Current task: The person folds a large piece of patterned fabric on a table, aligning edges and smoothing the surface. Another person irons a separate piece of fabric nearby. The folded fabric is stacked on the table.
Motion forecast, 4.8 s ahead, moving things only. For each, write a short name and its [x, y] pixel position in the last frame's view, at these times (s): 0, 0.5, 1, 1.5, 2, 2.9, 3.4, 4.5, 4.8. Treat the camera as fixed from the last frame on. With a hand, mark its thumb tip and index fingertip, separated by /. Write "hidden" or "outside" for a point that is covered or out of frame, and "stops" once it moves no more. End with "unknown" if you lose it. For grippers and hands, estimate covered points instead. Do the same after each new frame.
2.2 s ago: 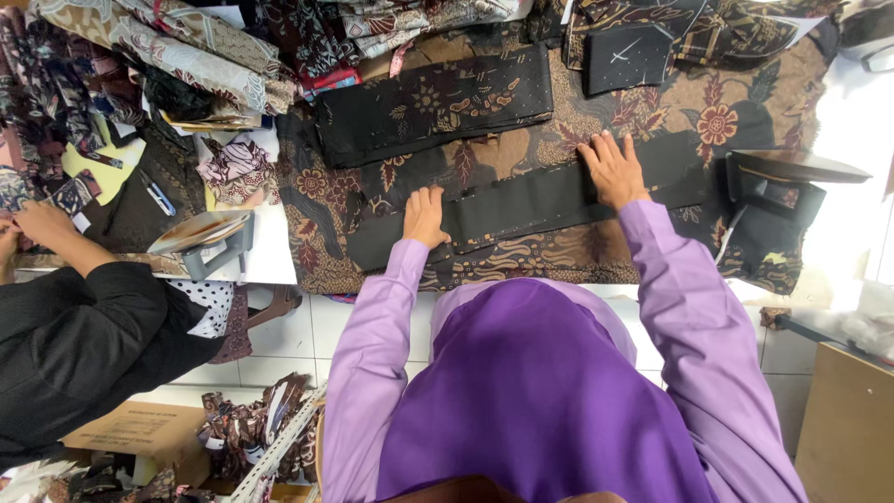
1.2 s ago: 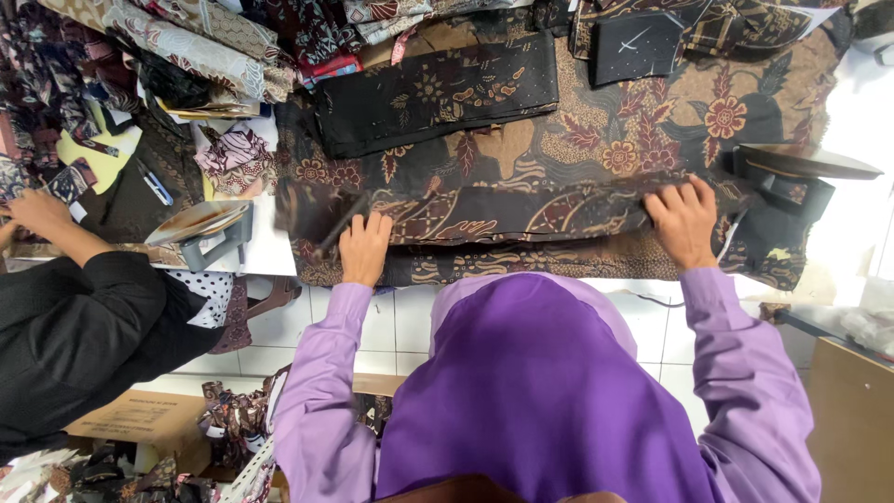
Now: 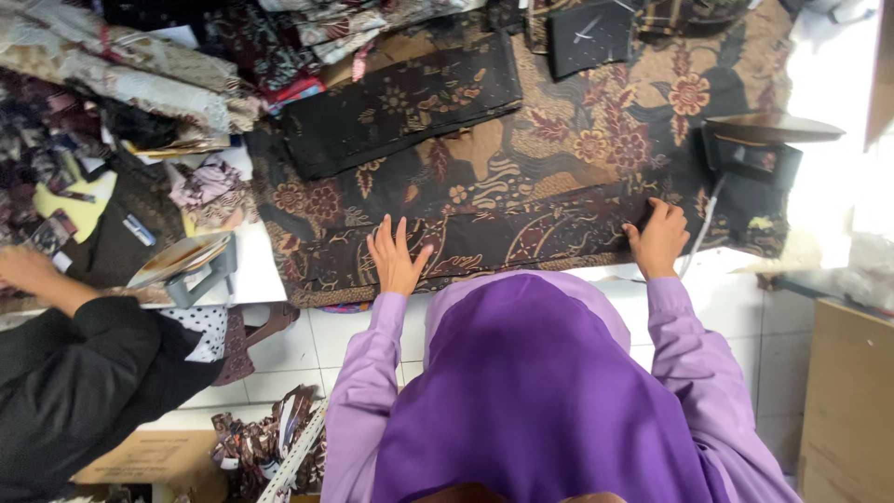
long dark batik fabric strip with curved motifs: [500, 238] [462, 245] stops
long dark batik fabric strip with floral motifs: [401, 102] [401, 102] [385, 113] [364, 113] [397, 105] [437, 95] [430, 215] [465, 177] [456, 177]
left hand: [429, 246]/[399, 218] [340, 146]/[346, 152] [314, 140]/[319, 141] [360, 143]/[370, 130] [384, 138]/[396, 126] [414, 149]/[429, 143] [330, 129]/[359, 110] [316, 203]/[314, 199] [314, 203]/[308, 200]
right hand: [626, 224]/[652, 198] [566, 222]/[577, 196] [500, 190]/[501, 169] [381, 118]/[407, 83] [442, 101]/[444, 87] [534, 51]/[538, 30] [558, 283]/[503, 299] [627, 158]/[617, 160] [627, 171]/[619, 156]

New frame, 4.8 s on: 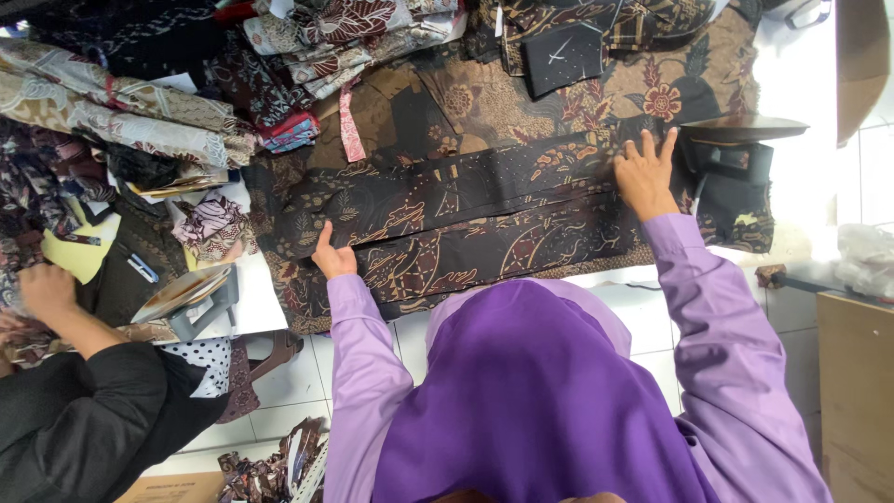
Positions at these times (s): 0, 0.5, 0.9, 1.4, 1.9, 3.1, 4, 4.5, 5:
long dark batik fabric strip with curved motifs: [482, 249] [482, 249] [482, 249] [483, 251] [487, 253] [451, 257] [474, 256] [470, 257] [457, 278]
left hand: [328, 224]/[321, 221] [325, 223]/[323, 217] [363, 238]/[332, 229] [440, 273]/[431, 241] [441, 265]/[442, 260] [439, 297]/[394, 256] [466, 296]/[461, 287] [464, 296]/[463, 292] [485, 318]/[476, 297]
right hand: [627, 172]/[618, 159] [624, 197]/[612, 176] [605, 217]/[601, 195] [559, 235]/[551, 204] [567, 236]/[562, 228] [480, 254]/[463, 219] [460, 268]/[454, 230] [458, 272]/[456, 240] [429, 283]/[433, 275]

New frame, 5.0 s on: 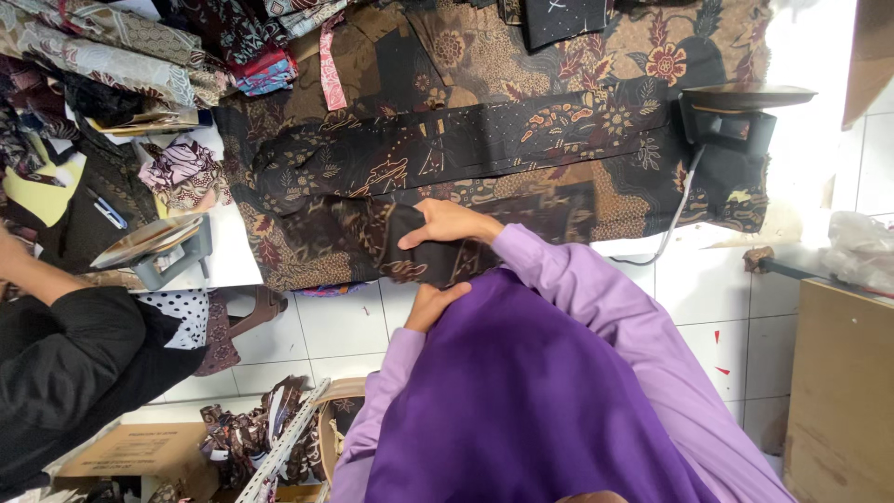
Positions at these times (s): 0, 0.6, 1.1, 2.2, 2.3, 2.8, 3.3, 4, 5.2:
long dark batik fabric strip with curved motifs: [440, 245] [463, 207] [501, 233] [470, 214] stops
long dark batik fabric strip with floral motifs: [461, 142] [461, 142] [461, 142] [461, 142] [461, 142] [461, 142] [455, 140] [453, 117] [446, 136]
left hand: [465, 286]/[457, 264] [390, 313]/[389, 301] [407, 277]/[407, 263] [325, 220]/[294, 196] [344, 200]/[324, 185] [395, 183]/[388, 160] [361, 174]/[363, 168] [365, 152]/[378, 147] [296, 166]/[282, 159]
right hand: [407, 246]/[413, 239] [565, 164]/[483, 148] [645, 192]/[639, 180] [638, 193]/[674, 167] [623, 183]/[634, 156] [595, 163]/[584, 140] [606, 147]/[602, 123] [638, 61]/[630, 50] [618, 143]/[613, 119]

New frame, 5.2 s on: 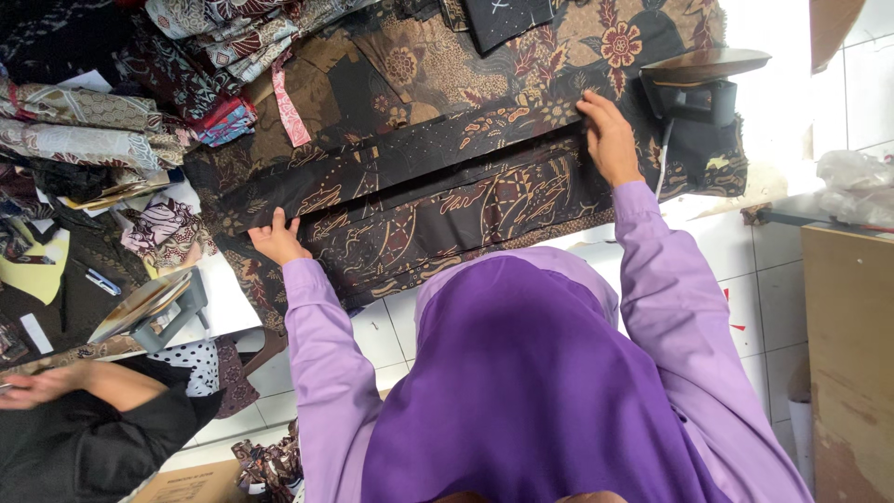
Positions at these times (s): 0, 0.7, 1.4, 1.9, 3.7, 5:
long dark batik fabric strip with floral motifs: [419, 151] [424, 161] [426, 153] [433, 154] [387, 140] [430, 174]
left hand: [278, 211]/[262, 207] [473, 202]/[482, 171] [522, 204]/[533, 182] [520, 133]/[517, 103] [433, 162]/[427, 146] [427, 251]/[397, 255]
right hand: [591, 129]/[581, 106] [585, 138]/[574, 119] [592, 84]/[589, 80] [605, 68]/[599, 60] outside [598, 175]/[597, 149]

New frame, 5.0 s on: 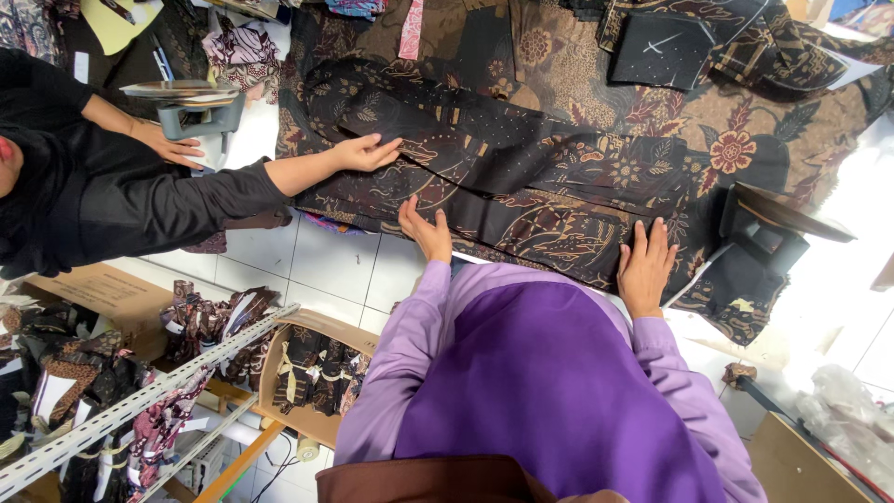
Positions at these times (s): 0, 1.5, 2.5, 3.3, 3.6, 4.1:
long dark batik fabric strip with floral motifs: [489, 154] [478, 150] [460, 133] [494, 140] [494, 132] [505, 135]
left hand: [440, 212]/[414, 197] [438, 213]/[425, 192] [386, 169]/[384, 152] [408, 140]/[390, 102] [408, 142]/[395, 106] [409, 142]/[398, 106]
right hand: [625, 246]/[640, 223] [616, 212]/[624, 184] [588, 173]/[599, 147] [650, 168]/[679, 159] [657, 169]/[690, 168] [659, 171]/[694, 165]

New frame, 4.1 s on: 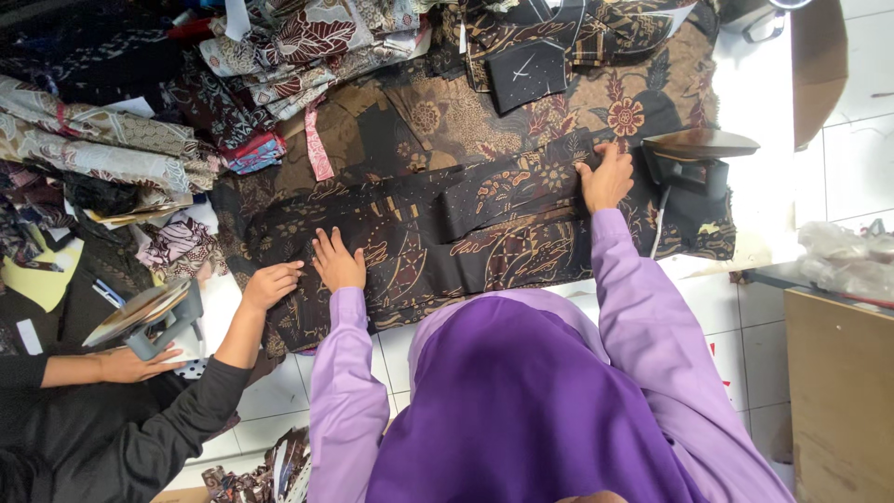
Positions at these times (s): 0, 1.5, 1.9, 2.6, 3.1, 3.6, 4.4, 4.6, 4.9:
long dark batik fabric strip with floral motifs: [440, 205] [425, 214] [420, 214] [420, 214] [430, 202] stops
left hand: [359, 250]/[333, 228] [353, 262]/[334, 248] [373, 297]/[353, 285] [382, 254]/[362, 231] [387, 236]/[349, 201] [385, 235]/[349, 196] [402, 237]/[385, 204] [442, 263]/[432, 236] [389, 272]/[382, 253]
right hand: [578, 167]/[601, 150] [570, 193]/[586, 173] [532, 216]/[554, 184] [571, 177]/[617, 154] [570, 182]/[621, 154] [574, 176]/[591, 166] [582, 194]/[598, 190] [593, 184]/[616, 182] [623, 198]/[635, 195]

